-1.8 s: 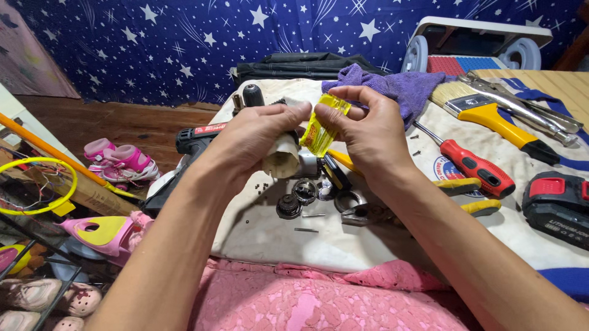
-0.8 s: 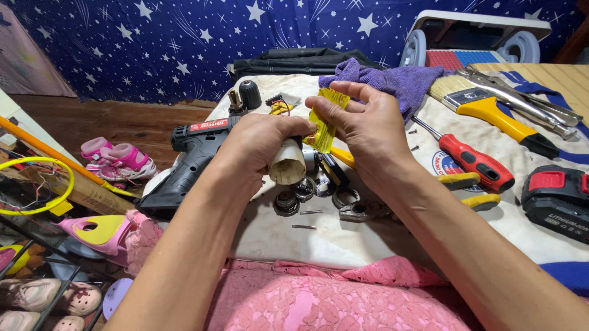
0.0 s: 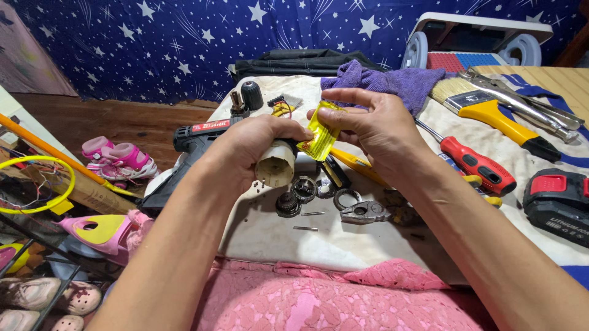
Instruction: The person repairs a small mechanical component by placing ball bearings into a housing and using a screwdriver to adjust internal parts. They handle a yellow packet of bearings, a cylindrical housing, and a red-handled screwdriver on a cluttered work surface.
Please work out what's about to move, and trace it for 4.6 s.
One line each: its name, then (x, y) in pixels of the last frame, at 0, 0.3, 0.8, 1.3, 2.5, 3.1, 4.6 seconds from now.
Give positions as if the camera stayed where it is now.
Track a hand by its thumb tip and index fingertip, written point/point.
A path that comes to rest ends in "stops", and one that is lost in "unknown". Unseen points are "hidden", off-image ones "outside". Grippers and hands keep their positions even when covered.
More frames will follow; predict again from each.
cream and black cylindrical gearbox housing: (276, 164) (273, 164) (273, 165) (275, 165) (280, 115) (281, 118) (278, 102)
small yellow packet: (321, 131) (318, 135) (319, 136) (322, 135) (305, 130) stops
left hand: (308, 132)/(308, 136) (304, 134)/(303, 139) (306, 134)/(306, 141) (306, 133)/(305, 141) (264, 95)/(283, 106) (268, 93)/(280, 110) (256, 76)/(272, 84)
right hand: (325, 111)/(321, 96) (326, 118)/(318, 109) (328, 119)/(319, 113) (328, 118)/(320, 113) (340, 107)/(312, 96) (328, 129)/(294, 111) (305, 120)/(284, 98)

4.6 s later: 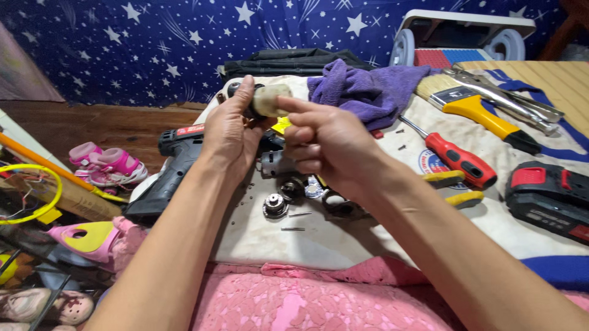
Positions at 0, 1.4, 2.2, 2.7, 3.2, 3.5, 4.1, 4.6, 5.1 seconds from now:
cream and black cylindrical gearbox housing: (267, 101) (250, 95) (252, 98) (245, 95) (217, 83) (223, 89) (227, 95) (233, 112) (224, 121)
left hand: (244, 74)/(260, 82) (219, 74)/(253, 85) (222, 72)/(257, 91) (217, 80)/(251, 91) (180, 74)/(222, 79) (187, 78)/(226, 83) (193, 82)/(231, 85) (200, 113)/(215, 97) (189, 115)/(217, 102)
right hand: (292, 118)/(272, 97) (294, 127)/(262, 96) (286, 127)/(259, 100) (261, 127)/(248, 95) (289, 138)/(273, 124) (264, 195)/(243, 196) (280, 162)/(249, 159) (266, 189)/(259, 187) (273, 177)/(265, 177)

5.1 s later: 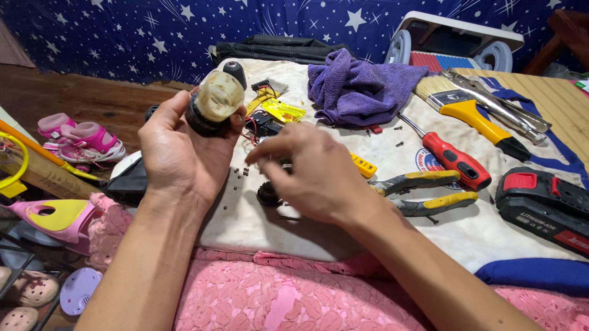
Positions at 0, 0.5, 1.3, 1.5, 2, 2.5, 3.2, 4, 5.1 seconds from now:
cream and black cylindrical gearbox housing: (216, 102) (220, 109) (224, 109) (216, 104) (191, 108) (212, 118) (220, 129) (179, 146) (188, 136)
red-handled screwdriver: (447, 155) (447, 155) (447, 155) (485, 170) (458, 143) (403, 109) (326, 143) (316, 147) (323, 112)
left hand: (179, 92)/(210, 81) (184, 94)/(208, 86) (198, 99)/(212, 82) (211, 119)/(213, 84) (203, 129)/(187, 100) (226, 136)/(211, 109) (245, 150)/(220, 113) (198, 161)/(160, 124) (209, 157)/(175, 115)
right hand: (266, 165)/(256, 165) (272, 149)/(276, 147) (387, 119)/(399, 108) (403, 118)/(418, 106) (432, 133)/(442, 129) (370, 84)/(369, 79) (317, 140)/(296, 101) (309, 136)/(288, 104) (312, 143)/(313, 90)

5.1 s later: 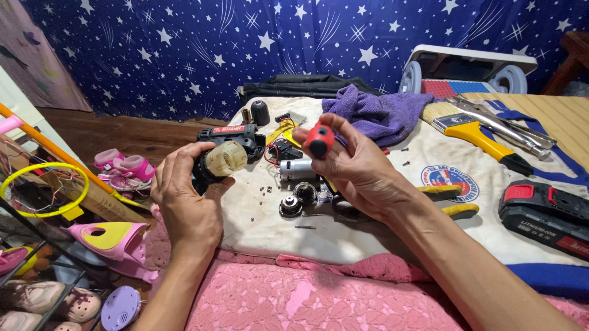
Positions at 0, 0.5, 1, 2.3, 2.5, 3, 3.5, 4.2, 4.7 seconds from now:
red-handled screwdriver: (319, 141) (333, 124) (333, 136) (335, 146) (335, 149) (337, 146) (340, 146) (341, 147) (353, 138)
left hand: (236, 180)/(210, 147) (230, 183)/(208, 150) (229, 186)/(208, 152) (221, 189)/(208, 158) (225, 188)/(209, 159) (230, 187)/(208, 160) stops
right hand: (321, 164)/(322, 120) (342, 115)/(325, 120) (348, 121)/(320, 132) (330, 130)/(317, 157) (331, 132)/(317, 159) (340, 127)/(321, 155) (343, 126)/(321, 156) (339, 128)/(330, 154) (350, 120)/(336, 146)

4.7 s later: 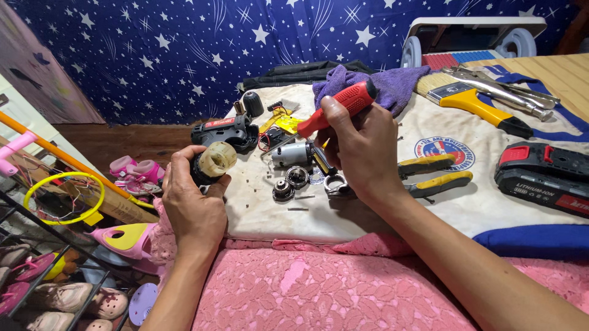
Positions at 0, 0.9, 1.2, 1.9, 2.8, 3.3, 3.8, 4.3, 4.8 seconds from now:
cream and black cylindrical gearbox housing: (214, 163) (215, 162) (214, 162) (228, 149) (242, 146) (227, 138) (226, 139) (218, 139) (227, 143)
red-handled screwdriver: (328, 114) (302, 136) (316, 125) (327, 117) (333, 116) (329, 118) (352, 103) (337, 98) (313, 108)
left hand: (228, 179)/(202, 152) (229, 178)/(203, 151) (228, 179)/(201, 152) (247, 166)/(235, 131) (256, 163)/(241, 145) (248, 150)/(237, 130) (238, 155)/(217, 128) (236, 158)/(214, 131) (244, 164)/(222, 136)
right hand: (328, 97)/(320, 126) (291, 135)/(297, 140) (318, 113)/(302, 134) (337, 97)/(319, 128) (342, 95)/(322, 126) (336, 99)/(319, 127) (377, 85)/(346, 106) (367, 81)/(331, 101) (334, 94)/(303, 113)

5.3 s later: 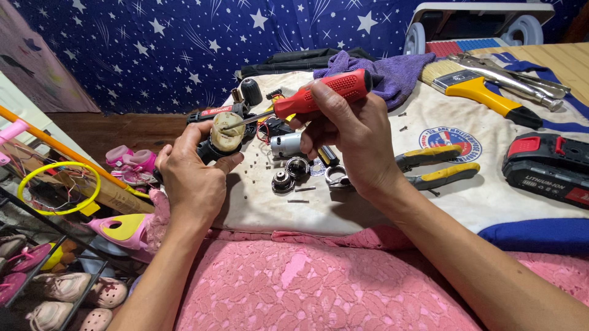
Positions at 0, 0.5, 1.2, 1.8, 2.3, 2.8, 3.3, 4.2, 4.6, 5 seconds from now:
red-handled screwdriver: (308, 99) (309, 100) (296, 94) (280, 95) (274, 96) (269, 97) (270, 100) (281, 100) (285, 95) (290, 92)
left hand: (241, 158)/(219, 128) (243, 157)/(219, 128) (240, 152)/(212, 125) (239, 151)/(209, 127) (241, 152)/(207, 128) stops
right hand: (323, 86)/(296, 107) (323, 86)/(296, 108) (307, 83)/(287, 93) (282, 86)/(274, 88) (273, 93)/(268, 93) (266, 96)/(262, 91) (268, 97)/(264, 94) (282, 93)/(274, 100) (286, 86)/(273, 103) (287, 83)/(275, 103)

